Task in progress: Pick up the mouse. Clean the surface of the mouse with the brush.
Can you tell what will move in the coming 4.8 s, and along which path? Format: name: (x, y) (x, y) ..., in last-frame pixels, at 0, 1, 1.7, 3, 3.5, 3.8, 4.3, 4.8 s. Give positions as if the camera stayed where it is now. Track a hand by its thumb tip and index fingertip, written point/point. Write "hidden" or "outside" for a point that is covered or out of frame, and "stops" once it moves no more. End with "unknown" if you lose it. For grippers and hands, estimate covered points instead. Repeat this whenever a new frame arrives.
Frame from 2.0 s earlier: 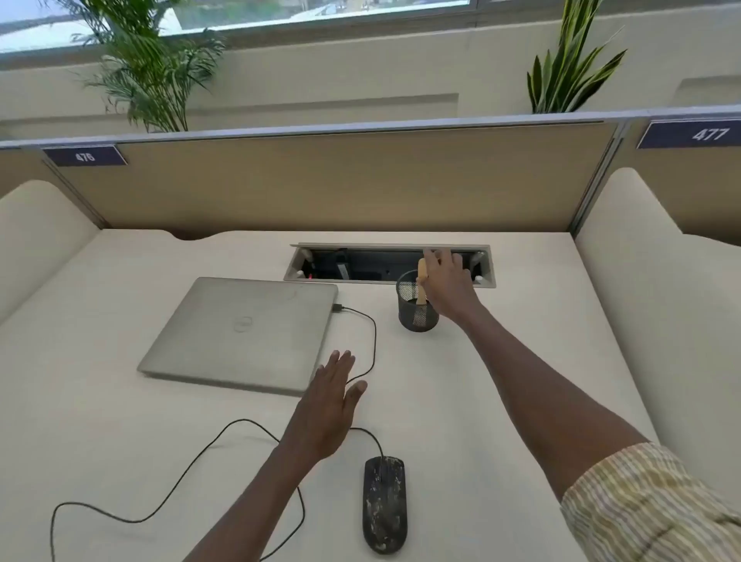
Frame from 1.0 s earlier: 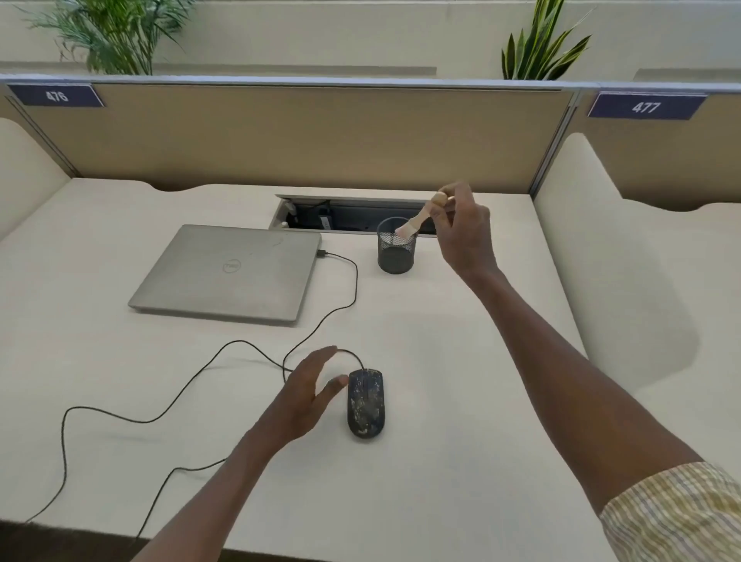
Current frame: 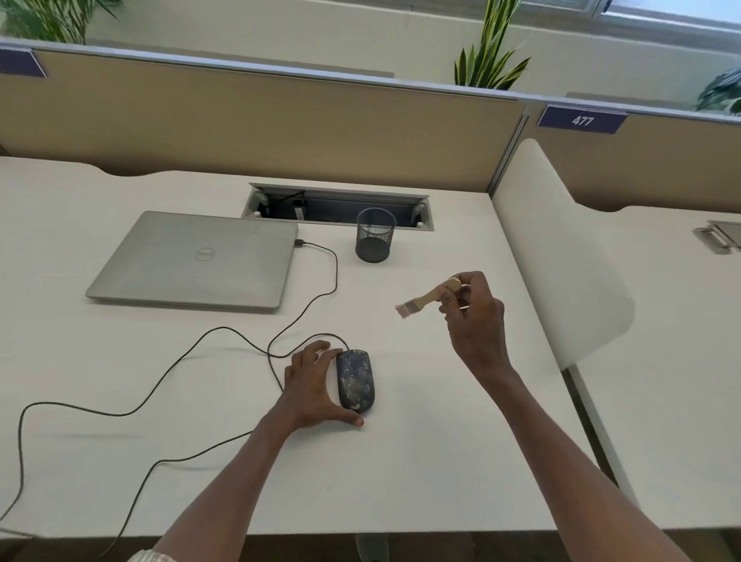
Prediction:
small wooden-handled brush: (427, 298) (408, 373) outside outside outside outside outside outside
dark wired computer mouse: (355, 380) (313, 432) outside outside outside outside outside outside
left hand: (364, 425)/(342, 349) (324, 500)/(298, 393) outside outside outside outside outside outside
right hand: (446, 290)/(451, 288) (435, 361)/(443, 342) (423, 555)/(450, 517) outside outside outside outside outside

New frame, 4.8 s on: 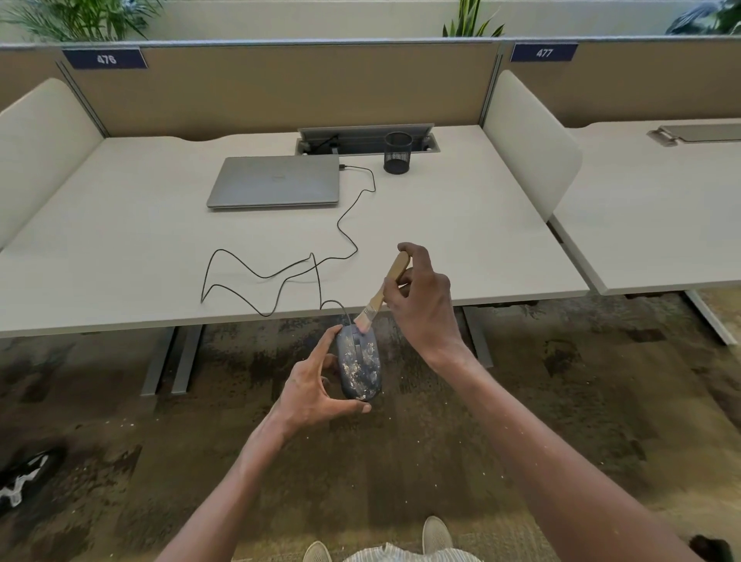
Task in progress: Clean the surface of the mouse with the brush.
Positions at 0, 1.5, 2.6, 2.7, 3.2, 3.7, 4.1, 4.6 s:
small wooden-handled brush: (383, 292) (401, 305) (392, 311) (399, 309) (373, 311) (384, 304) (402, 308) (396, 313)
dark wired computer mouse: (359, 362) (356, 356) (355, 348) (355, 348) (352, 344) (352, 336) (349, 333) (347, 329)
left hand: (369, 404)/(337, 322) (369, 399)/(333, 319) (370, 387)/(328, 312) (369, 388)/(328, 313) (370, 383)/(325, 308) (370, 376)/(327, 303) (368, 372)/(325, 299) (365, 368)/(322, 297)
right hand: (387, 279)/(401, 246) (406, 290)/(421, 257) (394, 300)/(412, 265) (400, 298)/(418, 264) (382, 308)/(379, 293) (393, 297)/(401, 281) (409, 299)/(420, 283) (403, 304)/(415, 291)

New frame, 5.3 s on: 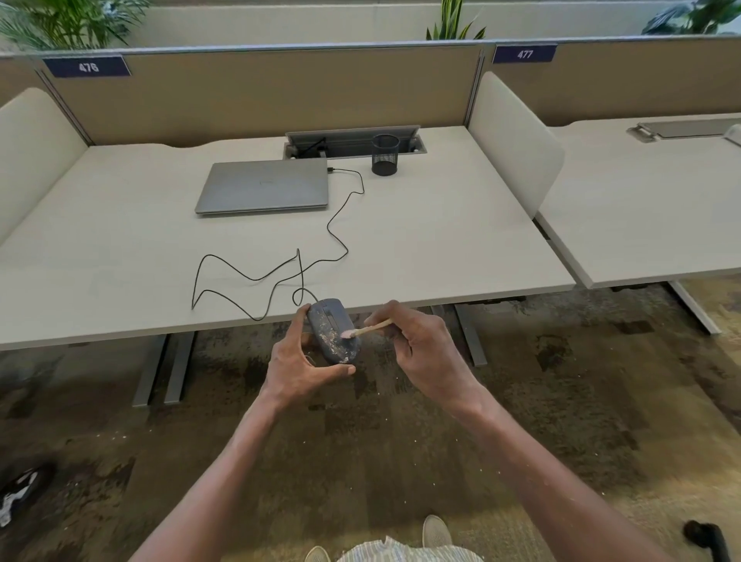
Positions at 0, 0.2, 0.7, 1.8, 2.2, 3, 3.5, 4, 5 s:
small wooden-handled brush: (370, 328) (373, 338) (390, 340) (395, 312) (394, 322) (393, 318) (389, 285) (385, 316) (376, 284)
dark wired computer mouse: (333, 331) (332, 332) (329, 325) (338, 321) (331, 318) (341, 330) (357, 346) (346, 337) (356, 346)
left hand: (355, 367)/(308, 300) (355, 368)/(305, 302) (353, 360)/(302, 295) (359, 358)/(314, 289) (353, 355)/(309, 288) (358, 370)/(318, 294) (369, 391)/(336, 306) (363, 380)/(323, 299) (369, 388)/(336, 303)
right hand: (391, 329)/(376, 321) (396, 338)/(377, 332) (412, 340)/(394, 334) (414, 316)/(410, 300) (418, 322)/(408, 308) (421, 314)/(403, 300) (412, 284)/(401, 272) (390, 304)/(386, 275) (381, 275)/(381, 254)

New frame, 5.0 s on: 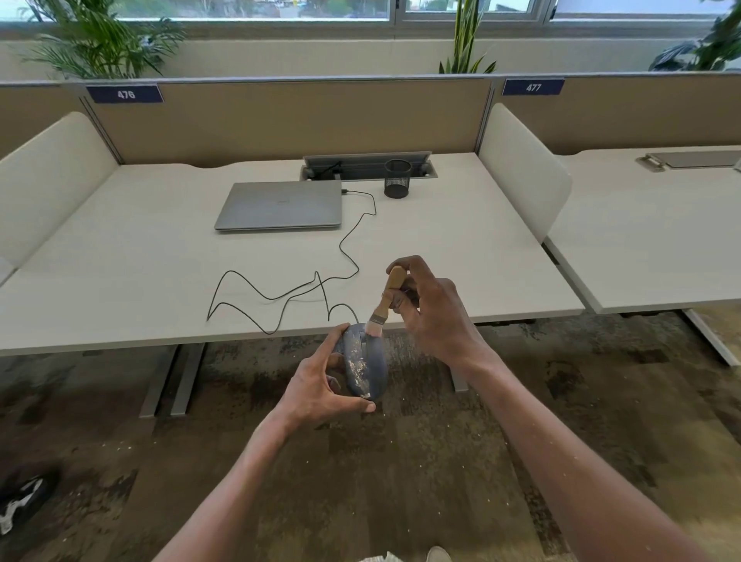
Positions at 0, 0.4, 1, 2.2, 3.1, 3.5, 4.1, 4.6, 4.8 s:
small wooden-handled brush: (386, 301) (375, 284) (380, 301) (385, 342) (392, 342) (393, 311) (363, 308) (373, 306) (382, 302)
dark wired computer mouse: (365, 362) (362, 360) (349, 346) (330, 331) (330, 333) (351, 344) (373, 365) (377, 354) (374, 356)
left hand: (376, 404)/(347, 319) (372, 401)/(346, 317) (364, 388)/(325, 313) (353, 368)/(305, 302) (352, 371)/(305, 300) (368, 388)/(329, 305) (388, 408)/(353, 314) (384, 403)/(354, 337) (395, 405)/(356, 347)
right hand: (391, 293)/(392, 273) (380, 278)/(380, 255) (396, 294)/(388, 284) (405, 340)/(392, 333) (412, 338)/(402, 329) (398, 307)/(405, 303) (369, 302)/(373, 298) (381, 297)/(385, 295) (394, 292)/(394, 295)

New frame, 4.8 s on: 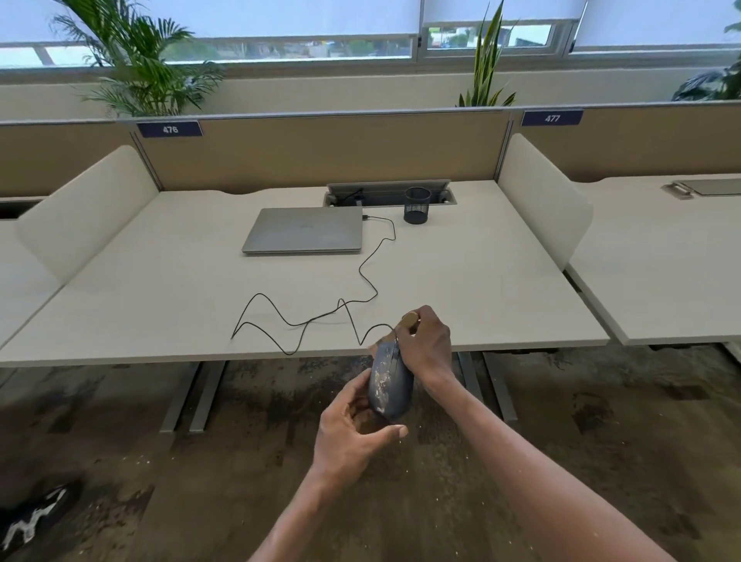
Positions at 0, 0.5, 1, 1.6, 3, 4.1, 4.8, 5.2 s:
small wooden-handled brush: (399, 327) (409, 326) (420, 329) (408, 304) (328, 341) (344, 346) (329, 371) (322, 378)
dark wired computer mouse: (390, 380) (380, 376) (375, 373) (375, 372) (367, 374) (378, 392) (371, 394) (368, 395)
left hand: (410, 432)/(373, 371) (405, 407)/(345, 367) (389, 402)/(324, 363) (382, 400)/(324, 369) (385, 390)/(329, 360) (384, 423)/(332, 391) (373, 422)/(324, 392) (370, 421)/(321, 393)
right hand: (411, 317)/(411, 320) (415, 321)/(414, 327) (422, 326)/(423, 330) (411, 297)/(423, 274) (321, 326)/(307, 294) (342, 329)/(331, 301) (321, 358)/(301, 333) (315, 363)/(292, 339)

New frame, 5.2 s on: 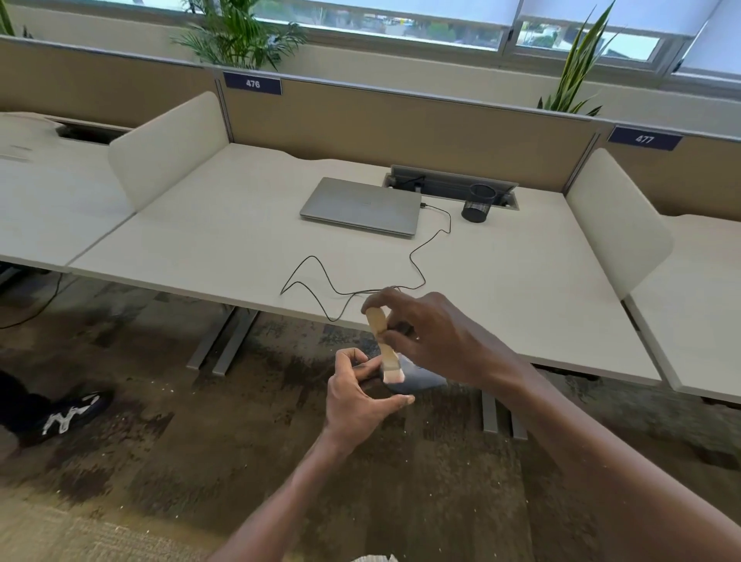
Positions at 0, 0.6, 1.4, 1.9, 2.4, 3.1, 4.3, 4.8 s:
small wooden-handled brush: (384, 344) (400, 344) (396, 330) (396, 334) (396, 327) (387, 322) (387, 327) (381, 325)
dark wired computer mouse: (413, 373) (410, 369) (410, 392) (397, 389) (387, 391) stops
left hand: (411, 399)/(368, 361) (407, 398)/(364, 360) (407, 423)/(364, 384) (394, 419)/(354, 381) (383, 422)/(342, 387) (377, 416)/(336, 386) (382, 419)/(341, 390) (381, 421)/(339, 391)
right hand: (379, 329)/(365, 302) (399, 329)/(389, 300) (398, 311)/(393, 283) (402, 319)/(400, 291) (404, 314)/(404, 289) (395, 310)/(394, 287) (394, 312)/(394, 296) (391, 309)/(391, 291)

